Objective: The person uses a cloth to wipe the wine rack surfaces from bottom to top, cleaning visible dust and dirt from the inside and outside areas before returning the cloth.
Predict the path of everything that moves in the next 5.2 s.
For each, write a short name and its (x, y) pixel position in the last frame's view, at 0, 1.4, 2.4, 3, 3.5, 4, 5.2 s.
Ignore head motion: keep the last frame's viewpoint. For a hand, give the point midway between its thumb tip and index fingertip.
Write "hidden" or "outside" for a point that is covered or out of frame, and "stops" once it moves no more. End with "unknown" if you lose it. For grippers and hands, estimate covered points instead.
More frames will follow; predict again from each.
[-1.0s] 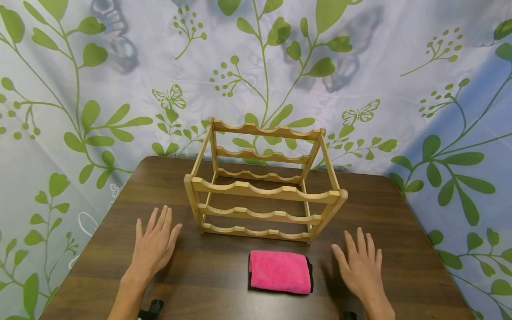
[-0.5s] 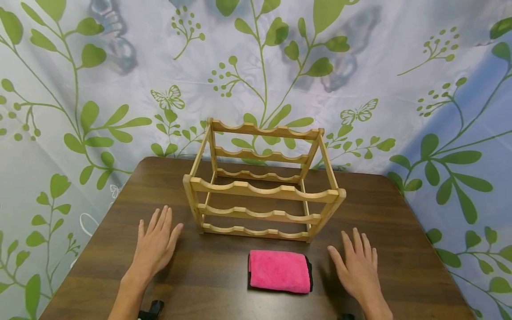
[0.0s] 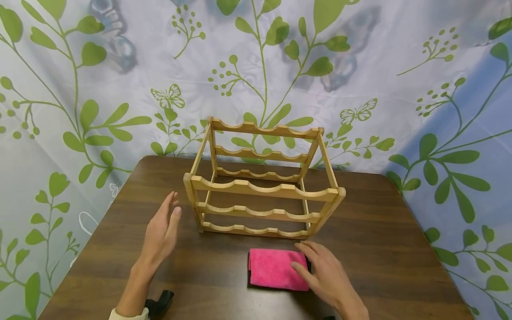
pink cloth with black trim: (278, 269) (242, 250) (212, 185) (218, 183) (244, 180) (263, 181) (315, 188)
left hand: (179, 201) (196, 183) (196, 183) (194, 187) stops
right hand: (297, 255) (242, 254) (202, 186) (217, 188) (248, 183) (261, 188) (315, 197)

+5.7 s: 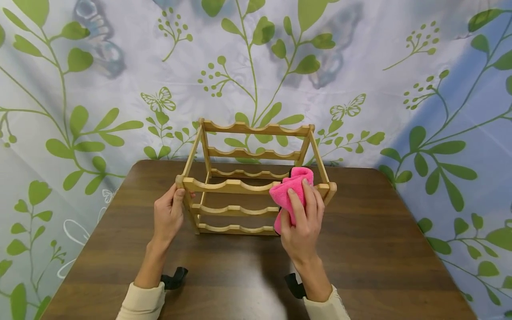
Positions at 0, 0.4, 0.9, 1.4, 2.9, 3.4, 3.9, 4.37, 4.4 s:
pink cloth with black trim: (292, 192) (256, 207) (222, 211) (224, 213) (244, 222) (269, 222) (283, 223) (294, 224) (294, 224)
right hand: (289, 199) (247, 223) (201, 223) (205, 213) (234, 223) (261, 221) (277, 220) (292, 222) (291, 222)

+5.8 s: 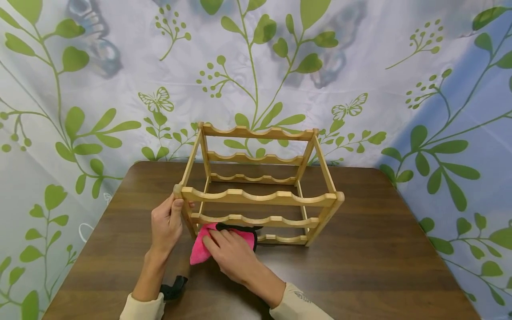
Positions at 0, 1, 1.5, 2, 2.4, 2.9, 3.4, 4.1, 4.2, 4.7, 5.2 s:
pink cloth with black trim: (220, 241) (247, 239) (282, 242) (293, 243) (282, 254) (365, 207) (334, 210) (329, 216) (328, 216) (328, 219) (338, 222)
right hand: (211, 243) (238, 242) (274, 242) (288, 242) (290, 248) (379, 205) (341, 199) (340, 214) (340, 215) (342, 221) (356, 222)

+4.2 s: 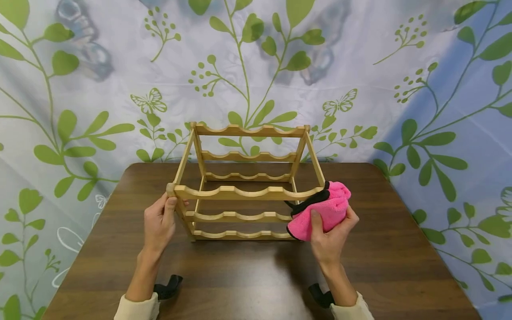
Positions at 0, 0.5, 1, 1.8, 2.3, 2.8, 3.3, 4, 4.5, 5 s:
pink cloth with black trim: (320, 210) (320, 212) (329, 215) (321, 216) (309, 230) (300, 243) (310, 233) (344, 191) (324, 200) (313, 197)
left hand: (182, 197) (181, 197) (180, 198) (180, 196) (180, 197) (180, 197) (175, 187) (286, 191) (281, 196) (262, 202)
right hand: (331, 208) (334, 214) (346, 214) (337, 218) (323, 226) (314, 236) (324, 228) (355, 188) (335, 195) (323, 186)

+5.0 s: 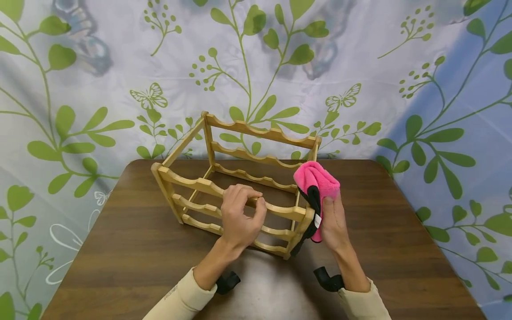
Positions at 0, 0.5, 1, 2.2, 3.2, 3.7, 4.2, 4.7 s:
wooden wine rack: (242, 182) (243, 184) (251, 185) (250, 184) (251, 185) (253, 186) (256, 188) (260, 187)
pink cloth with black trim: (316, 194) (317, 181) (327, 181) (288, 245) (273, 275) (271, 258) (284, 243) (280, 249)
left hand: (264, 198) (249, 201) (241, 199) (232, 192) (267, 228) (261, 230) (241, 228) (231, 221)
right hand: (326, 182) (326, 172) (337, 175) (293, 234) (265, 264) (271, 251) (291, 248) (288, 252)

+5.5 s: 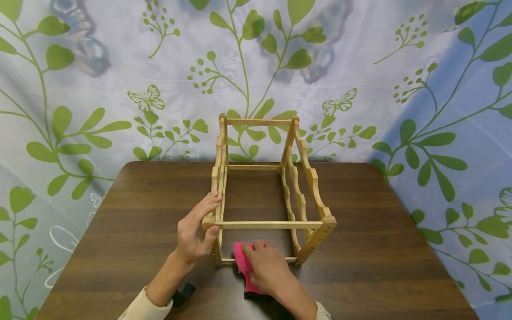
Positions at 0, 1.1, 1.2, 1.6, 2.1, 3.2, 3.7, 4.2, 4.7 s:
pink cloth with black trim: (251, 265) (277, 143) (277, 139) (278, 135) (272, 134) (232, 140) (239, 138) (270, 139) (270, 158)
right hand: (251, 263) (289, 138) (288, 132) (284, 128) (277, 129) (238, 137) (248, 134) (280, 134) (279, 152)

